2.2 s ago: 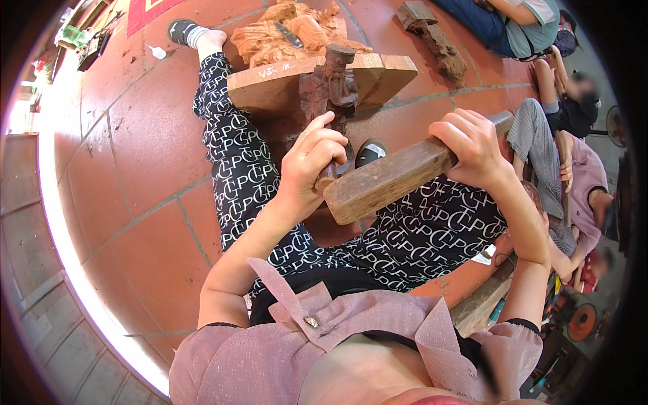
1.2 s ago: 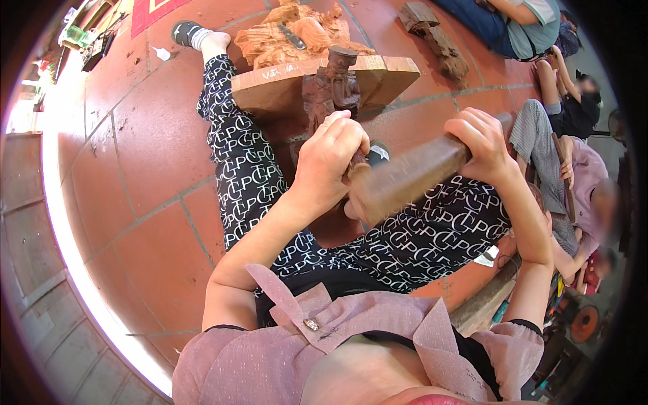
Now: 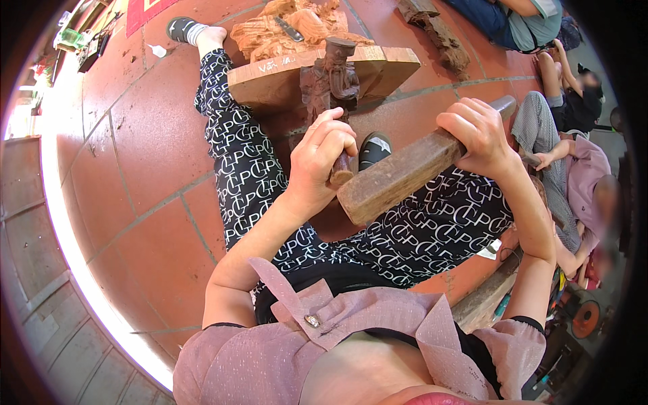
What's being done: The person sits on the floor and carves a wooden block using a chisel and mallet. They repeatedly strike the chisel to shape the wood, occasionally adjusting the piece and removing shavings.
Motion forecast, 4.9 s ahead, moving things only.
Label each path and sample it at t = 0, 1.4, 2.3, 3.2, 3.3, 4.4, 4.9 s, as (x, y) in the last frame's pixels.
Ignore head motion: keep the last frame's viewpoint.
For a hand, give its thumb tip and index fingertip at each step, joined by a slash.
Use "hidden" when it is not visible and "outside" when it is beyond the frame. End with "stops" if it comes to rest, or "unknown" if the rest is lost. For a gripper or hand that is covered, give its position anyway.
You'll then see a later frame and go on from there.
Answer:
long wooden mallet: (425, 160) (425, 169) (426, 166) (427, 177) (425, 171) (420, 157) (420, 163)
chisel with dark handle: (340, 160) (331, 171) (336, 168) (343, 152) (344, 153) (333, 165) (337, 163)
left hand: (357, 157)/(348, 149) (340, 158)/(336, 160) (348, 159)/(343, 160) (355, 147)/(346, 142) (359, 149)/(347, 142) (349, 158)/(338, 154) (352, 155)/(343, 150)
right hand: (448, 139)/(444, 123) (439, 151)/(439, 135) (439, 149)/(439, 132) (443, 143)/(443, 129) stops

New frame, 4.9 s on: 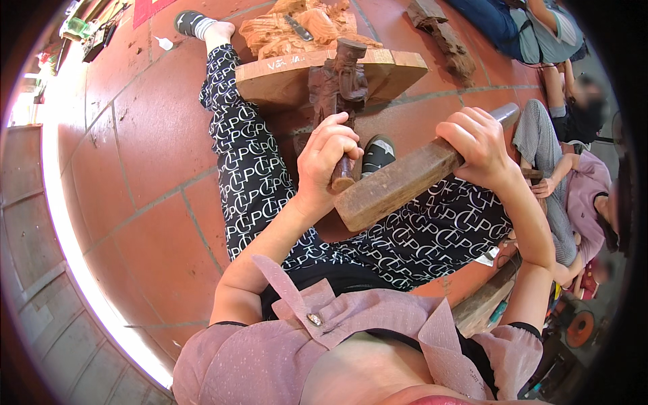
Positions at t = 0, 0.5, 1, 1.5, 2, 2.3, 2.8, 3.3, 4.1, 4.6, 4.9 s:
chisel with dark handle: (343, 164) (340, 162) (347, 159) (351, 159) (350, 157) (350, 158) (330, 165) (344, 162) (353, 159) (333, 163) (345, 154)
left hand: (358, 156)/(349, 152) (356, 153)/(349, 150) (358, 152)/(351, 154) (363, 156)/(357, 154) (364, 155)/(357, 154) (365, 155)/(358, 153) (342, 151)/(335, 159) (357, 156)/(351, 155) (366, 152)/(360, 151) (352, 157)/(341, 155) (356, 156)/(348, 156)

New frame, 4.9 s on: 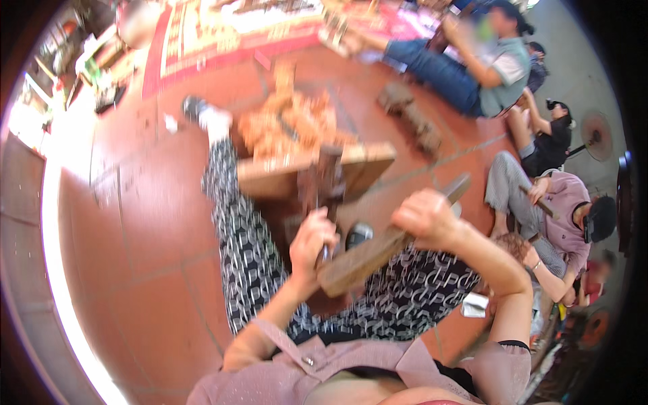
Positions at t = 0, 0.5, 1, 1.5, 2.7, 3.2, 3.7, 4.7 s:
long wooden mallet: (393, 238) (387, 223) (359, 237) (332, 177) (327, 186) (415, 134) (438, 189) (398, 212)
chisel with dark handle: (327, 241) (275, 233) (265, 233) (233, 231) (252, 224) (263, 215) (249, 223) (316, 240)
left hand: (336, 242)/(330, 242) (297, 227)/(284, 225) (281, 228)/(269, 223) (247, 229)/(236, 224) (270, 223)/(262, 212) (269, 214)/(263, 205) (258, 221)/(253, 216) (325, 237)/(322, 229)
right hand: (408, 229)/(406, 223) (402, 218)/(400, 212) (375, 222)/(368, 219) (342, 180)/(333, 170) (349, 171)/(339, 163) (422, 138)/(436, 121) (422, 213)/(437, 197) (380, 236)/(396, 221)

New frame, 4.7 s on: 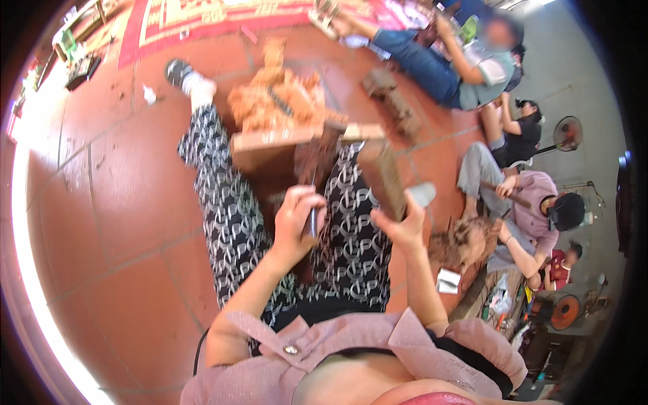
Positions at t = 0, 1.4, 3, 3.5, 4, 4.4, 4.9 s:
long wooden mallet: (390, 187) (416, 187) (376, 216) (377, 219) (377, 222) stops
left hand: (321, 210)/(320, 202) (323, 218)/(315, 210) (332, 221)/(325, 214) (327, 220)/(323, 215) (327, 220)/(323, 215) (322, 213)/(316, 210) (320, 214)/(314, 211)
right hand: (373, 210)/(388, 196) (425, 192)/(427, 168) (390, 198)/(378, 190) (390, 199)/(380, 192) (390, 203)/(379, 195) (388, 207)/(377, 200) (387, 219)/(372, 209)

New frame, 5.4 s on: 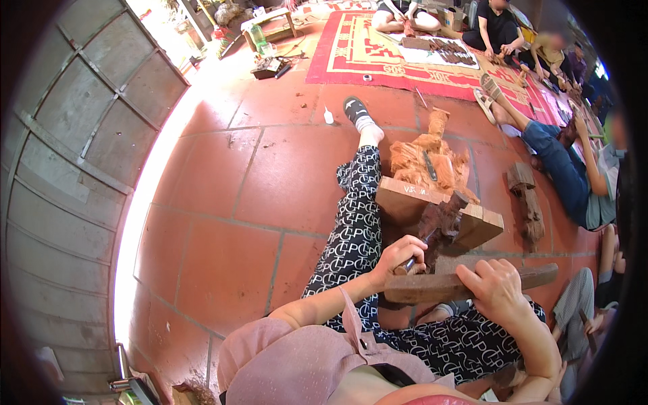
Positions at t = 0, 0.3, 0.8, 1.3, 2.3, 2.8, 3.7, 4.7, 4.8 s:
long wooden mallet: (468, 285) (458, 281) (462, 283) (468, 277) (463, 278) (456, 291) (454, 292) stops
chisel with dark handle: (410, 259) (411, 254) (407, 255) (404, 252) (402, 248) (401, 262) (407, 260) (414, 269) (417, 269)
left hand: (423, 266)/(419, 258) (420, 266)/(417, 259) (419, 265)/(417, 257) (414, 262)/(416, 249) (412, 255)/(411, 246) (414, 266)/(412, 257) (420, 266)/(416, 257) (428, 282)/(426, 271) (428, 285)/(426, 273)
right hand: (474, 288)/(461, 272) (466, 287)/(455, 270) (467, 287)/(455, 269) (459, 286)/(452, 267) (455, 289)/(449, 268) (462, 293)/(449, 273) (460, 296)/(443, 275) (459, 300)/(449, 284) (459, 298)/(450, 283)

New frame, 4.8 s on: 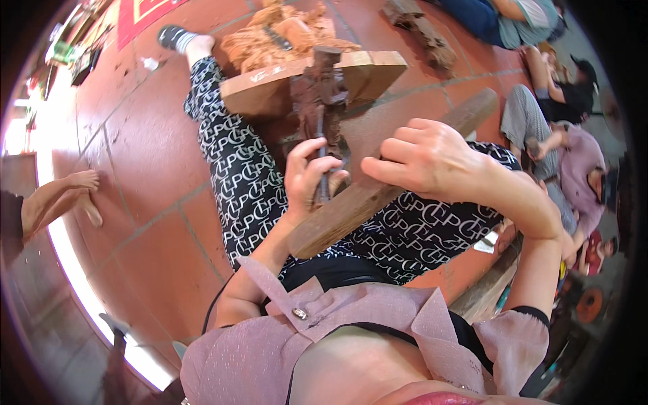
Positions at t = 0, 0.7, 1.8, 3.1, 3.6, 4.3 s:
long wooden mallet: (390, 180) (386, 181) (386, 156) (391, 87) (381, 68) (378, 73)
chisel with dark handle: (322, 162) (317, 165) (294, 153) (232, 121) (287, 145) (274, 135)
dark carved wooden figurine: (320, 103) (320, 103) (320, 103) (326, 126) (328, 122) (327, 130)
left hand: (347, 171)/(336, 162) (342, 165)/(325, 148) (316, 158)/(299, 144) (254, 112)/(248, 104) (310, 134)/(292, 131) (300, 126)/(287, 112)
right hand: (396, 178)/(372, 169) (396, 174)/(371, 165) (377, 178)/(353, 155) (401, 105)/(371, 61) (396, 89)/(375, 38) (390, 90)/(357, 44)

